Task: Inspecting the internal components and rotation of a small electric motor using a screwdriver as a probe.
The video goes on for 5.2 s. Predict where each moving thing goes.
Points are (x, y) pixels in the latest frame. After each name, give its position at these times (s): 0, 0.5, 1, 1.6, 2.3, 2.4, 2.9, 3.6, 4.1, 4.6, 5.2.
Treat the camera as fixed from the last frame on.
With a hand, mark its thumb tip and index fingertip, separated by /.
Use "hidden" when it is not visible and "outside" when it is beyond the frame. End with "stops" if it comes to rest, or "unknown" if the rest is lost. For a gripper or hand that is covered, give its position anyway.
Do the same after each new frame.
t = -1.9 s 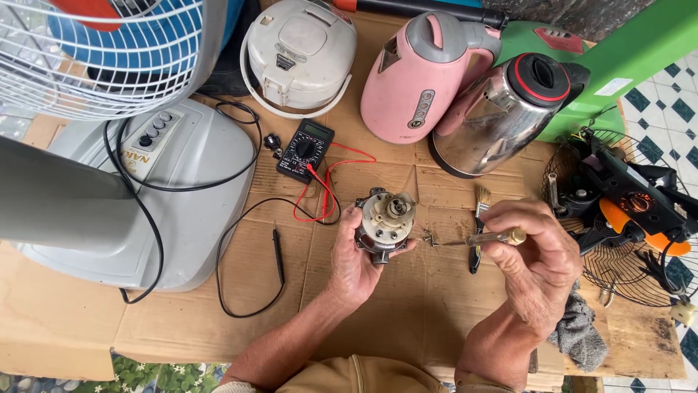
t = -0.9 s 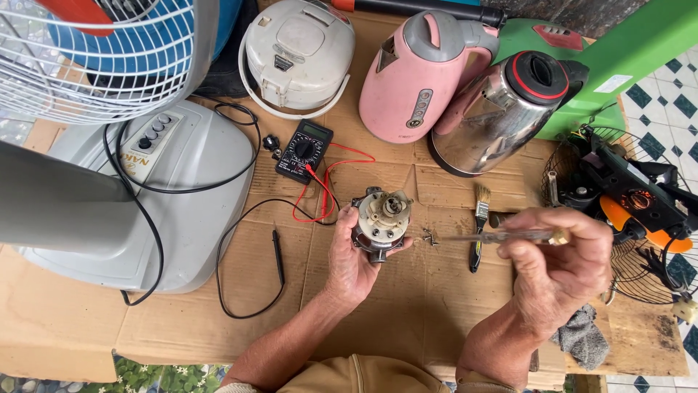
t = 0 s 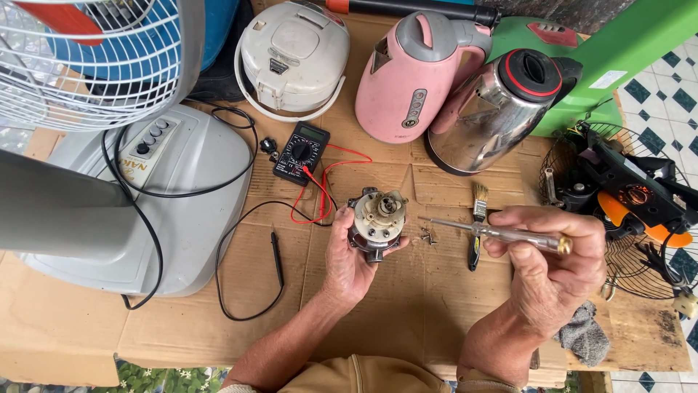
clear-handled tester screwdriver: (502, 233) (504, 231) (465, 245) (450, 240) (443, 240) (442, 240) (436, 230) stops
left hand: (351, 209)/(369, 202) (352, 209)/(371, 200) (352, 210)/(367, 202) (354, 211)/(365, 204) (361, 211)/(366, 208) (362, 209)/(368, 207) (363, 209)/(369, 209) stops
right hand: (521, 247)/(541, 226) (532, 236)/(554, 213) (475, 259)/(490, 237) (456, 249)/(465, 232) (440, 238)/(449, 228) (436, 237)/(447, 229) (463, 240)/(451, 214) (470, 236)/(452, 210) (441, 233)/(455, 208) (444, 239)/(456, 215) (440, 240)/(448, 211)

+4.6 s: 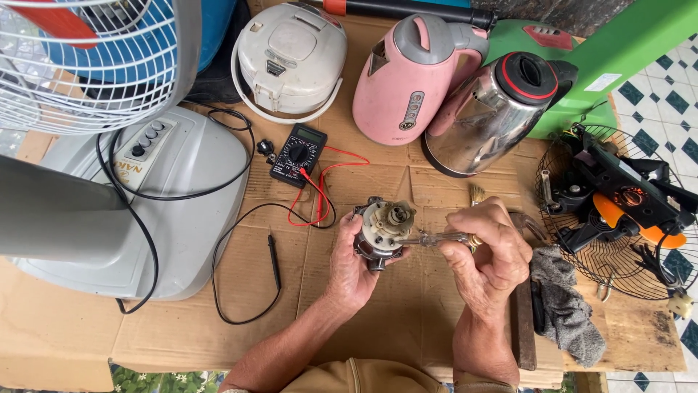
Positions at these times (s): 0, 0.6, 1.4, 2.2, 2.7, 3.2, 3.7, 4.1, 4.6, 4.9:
left hand: (361, 211)/(365, 213) (366, 213)/(373, 216) (361, 215)/(370, 215) (366, 223)/(367, 205) (366, 225)/(367, 203) (367, 225)/(367, 204) (386, 245)/(379, 209) (386, 250)/(381, 209) (384, 247)/(381, 208) (381, 246)/(380, 208)
right hand: (442, 243)/(454, 219) (439, 244)/(446, 215) (451, 246)/(461, 228) (440, 240)/(461, 227) (440, 241)/(462, 228) (441, 243)/(460, 231) (459, 231)/(473, 217) (455, 232)/(470, 215) (455, 242)/(471, 228) (452, 245)/(471, 229)

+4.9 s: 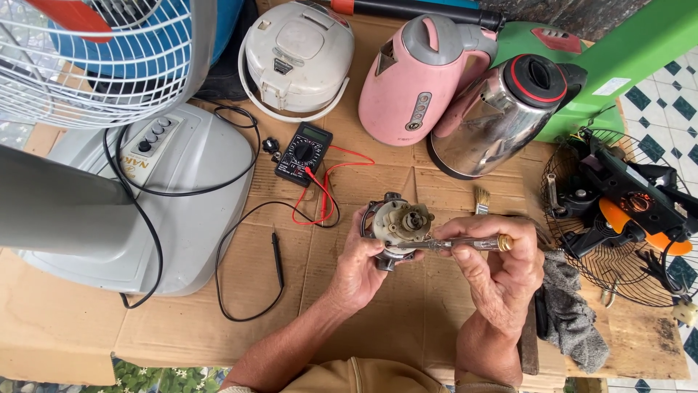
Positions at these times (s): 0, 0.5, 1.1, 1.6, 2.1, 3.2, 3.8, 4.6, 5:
right hand: (457, 246)/(476, 231) (455, 247)/(473, 233) (456, 248)/(467, 231) (442, 237)/(475, 220) (463, 243)/(474, 226) (468, 247)/(489, 223) (456, 250)/(477, 233) (454, 236)/(478, 221) (439, 230)/(469, 211)

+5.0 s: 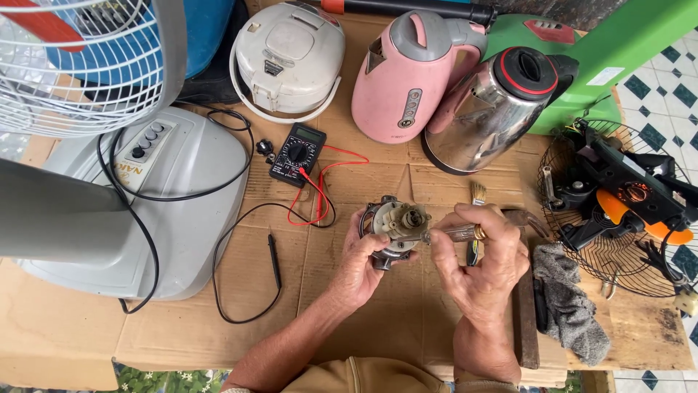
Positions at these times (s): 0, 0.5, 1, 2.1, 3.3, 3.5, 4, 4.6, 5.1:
right hand: (431, 228)/(460, 208) (430, 236)/(451, 212) (443, 241)/(477, 220) (432, 234)/(461, 215) (437, 243)/(458, 224) (432, 236)/(459, 214) (431, 239)/(460, 211) (439, 235)/(478, 214) (444, 238)/(486, 222)

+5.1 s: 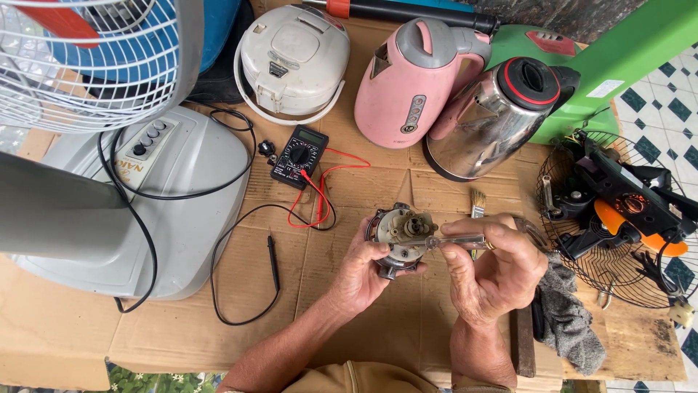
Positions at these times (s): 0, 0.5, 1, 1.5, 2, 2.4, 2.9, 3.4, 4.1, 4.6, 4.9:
clear-handled tester screwdriver: (443, 242) (438, 245) (439, 244) (432, 238) (440, 242) (439, 249) (432, 259) (430, 265) (526, 260) (488, 242) (464, 237)
left hand: (391, 247)/(391, 217) (393, 250)/(391, 216) (394, 250)/(390, 219) (393, 248)/(385, 219) (390, 249)/(386, 216) (385, 249)/(382, 213) (385, 246)/(378, 216) (384, 246)/(377, 213) (389, 245)/(394, 209) stops
right hand: (446, 243)/(489, 228) (431, 247)/(466, 233) (441, 252)/(476, 232) (437, 249)/(456, 227) (474, 251)/(491, 240) (477, 266)/(491, 256) (449, 277)/(456, 273) (451, 289)/(456, 277) (556, 265)/(565, 255) (510, 250)/(534, 224) (484, 247)/(511, 221)

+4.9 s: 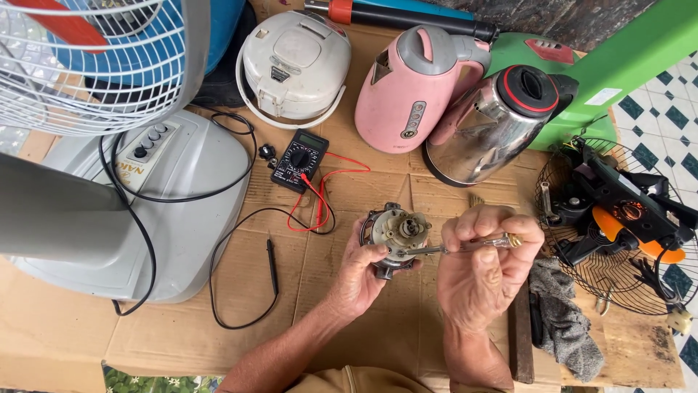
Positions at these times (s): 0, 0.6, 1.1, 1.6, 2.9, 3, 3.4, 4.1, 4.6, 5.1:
small electric motor with cream plastic top: (396, 237) (398, 238) (397, 237) (397, 238) (390, 236) (388, 237) (390, 238) (390, 235) (398, 206) (438, 180)
clear-handled tester screwdriver: (464, 246) (449, 240) (450, 241) (448, 240) (457, 235) (477, 238) (479, 258) (439, 261) (474, 246) (516, 225)
left hand: (390, 247)/(388, 218) (390, 245)/(384, 221) (389, 246)/(383, 220) (390, 246)/(384, 218) (385, 239)/(378, 220) (383, 240)/(378, 223) (375, 243)/(376, 223) (387, 253)/(375, 221) (389, 220)/(382, 197) (426, 184)/(430, 159)
right hand: (483, 256)/(509, 230) (463, 243)/(493, 224) (468, 248)/(493, 225) (465, 248)/(489, 226) (473, 240)/(485, 228) (499, 247)/(514, 234) (507, 264)/(513, 252) (448, 279)/(456, 258) (491, 258)/(497, 240) (547, 241)/(556, 230)

